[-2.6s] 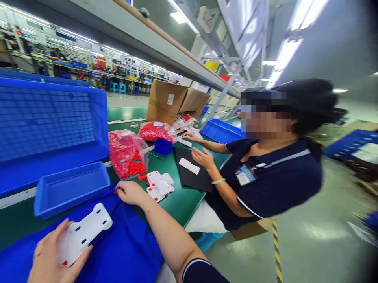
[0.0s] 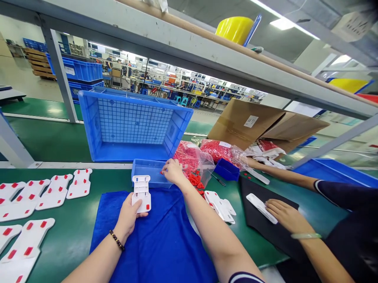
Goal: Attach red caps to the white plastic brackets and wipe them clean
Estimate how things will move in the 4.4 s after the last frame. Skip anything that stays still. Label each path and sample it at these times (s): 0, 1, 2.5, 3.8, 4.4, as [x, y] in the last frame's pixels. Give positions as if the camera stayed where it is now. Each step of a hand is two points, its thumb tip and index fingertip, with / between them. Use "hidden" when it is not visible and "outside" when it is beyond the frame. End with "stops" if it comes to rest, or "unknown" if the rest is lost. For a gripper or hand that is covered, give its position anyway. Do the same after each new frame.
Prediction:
white plastic bracket: [141, 194] [148, 195] [152, 196] [165, 222] [164, 222]
small red cap: [162, 172] [156, 196] [156, 200] [165, 216] [165, 218]
left hand: [144, 200]/[141, 192] [151, 202]/[149, 197] [152, 206]/[154, 202] [159, 239]/[164, 223] [161, 238]/[165, 224]
right hand: [162, 171]/[162, 173] [159, 197]/[159, 199] [157, 198]/[161, 203] [172, 235]/[168, 217] [170, 235]/[166, 218]

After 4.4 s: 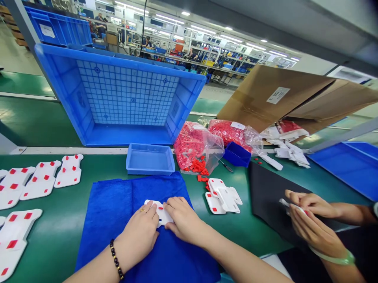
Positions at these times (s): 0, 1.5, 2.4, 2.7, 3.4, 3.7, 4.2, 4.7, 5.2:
white plastic bracket: [159, 213] [154, 208] [149, 207] stops
small red cap: [161, 208] [150, 214] [145, 214] [145, 213] [144, 213] [145, 213] [145, 214] stops
small red cap: hidden [197, 172] hidden hidden [153, 186] [150, 200] [149, 201] [148, 202] [155, 212]
left hand: [156, 230]/[161, 215] [142, 198]/[143, 203] [140, 197]/[141, 199] [140, 196]/[140, 197] [141, 194]/[141, 198] [141, 194]/[141, 199] [141, 195]/[141, 200] [143, 198]/[142, 202] [145, 201]/[144, 206]
right hand: [166, 226]/[162, 209] [197, 172]/[194, 168] [157, 161]/[156, 162] [157, 162]/[157, 163] [158, 183]/[155, 186] [154, 198]/[152, 202] [154, 199]/[152, 204] [151, 205]/[154, 208] [154, 202]/[156, 207]

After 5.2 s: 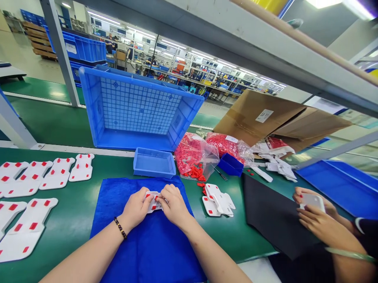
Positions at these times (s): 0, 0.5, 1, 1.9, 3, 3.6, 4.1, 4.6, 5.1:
white plastic bracket: [154, 202] [165, 212] [163, 214] [164, 214] [163, 215] [165, 216] [165, 217] [165, 213] [163, 209]
small red cap: [154, 208] [161, 206] [162, 207] [164, 207] [164, 208] [165, 210] [164, 210] [164, 207] [161, 202]
small red cap: [160, 206] [166, 216] [165, 217] [166, 219] [165, 220] [166, 221] [166, 221] [165, 216] [163, 211]
left hand: [152, 195]/[150, 200] [164, 233]/[162, 209] [161, 230]/[160, 206] [162, 224]/[160, 209] [161, 224]/[160, 205] [162, 224]/[162, 203] [162, 226]/[161, 204] [162, 228]/[160, 206] [160, 211]/[158, 198]
right hand: [159, 198]/[161, 202] [177, 209]/[176, 205] [170, 225]/[163, 205] [170, 227]/[166, 208] [169, 223]/[167, 208] [169, 225]/[168, 211] [171, 228]/[166, 210] [174, 224]/[166, 206] [174, 217]/[164, 198]

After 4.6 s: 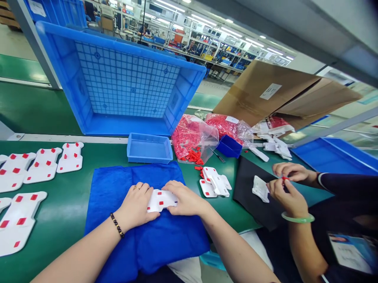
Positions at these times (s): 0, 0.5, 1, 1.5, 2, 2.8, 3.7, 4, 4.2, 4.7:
white plastic bracket: [161, 200] [158, 196] [156, 192] [156, 192] [158, 187] [159, 190] [149, 193] [148, 194] stops
small red cap: [159, 193] [156, 190] [152, 186] [152, 186] [154, 180] hidden [146, 199] [146, 200] stops
small red cap: [161, 203] [159, 198] [156, 195] [155, 194] [156, 190] [155, 187] [148, 187] stops
small red cap: hidden hidden hidden hidden hidden [195, 163] [183, 158] [160, 151] [157, 151] [160, 149]
left hand: [158, 214]/[155, 193] [155, 199]/[153, 185] [153, 194]/[153, 187] [153, 193]/[152, 184] [153, 198]/[150, 171] [156, 199]/[151, 177] [141, 183]/[141, 185] stops
right hand: [170, 209]/[162, 193] [169, 203]/[159, 185] [166, 198]/[159, 181] [166, 198]/[159, 182] [166, 190]/[163, 174] [200, 165]/[197, 164] [186, 160]/[181, 160] [162, 150]/[161, 151] [158, 150]/[158, 151] [159, 149]/[159, 150]

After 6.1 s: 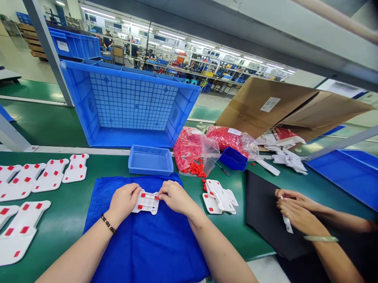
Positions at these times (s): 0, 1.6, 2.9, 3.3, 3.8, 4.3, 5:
white plastic bracket: [145, 202] hidden hidden [153, 201] stops
small red cap: [140, 207] hidden hidden [150, 194] [150, 195] stops
small red cap: [143, 195] hidden hidden [150, 204] [150, 204] [150, 206] [149, 206]
small red cap: [157, 197] hidden hidden [164, 204] stops
right hand: [159, 195]/[158, 199] [169, 175]/[173, 181] [174, 185]/[173, 178] [168, 219]/[163, 191] [166, 215]/[163, 196] [165, 215]/[161, 197] [164, 214]/[159, 194]

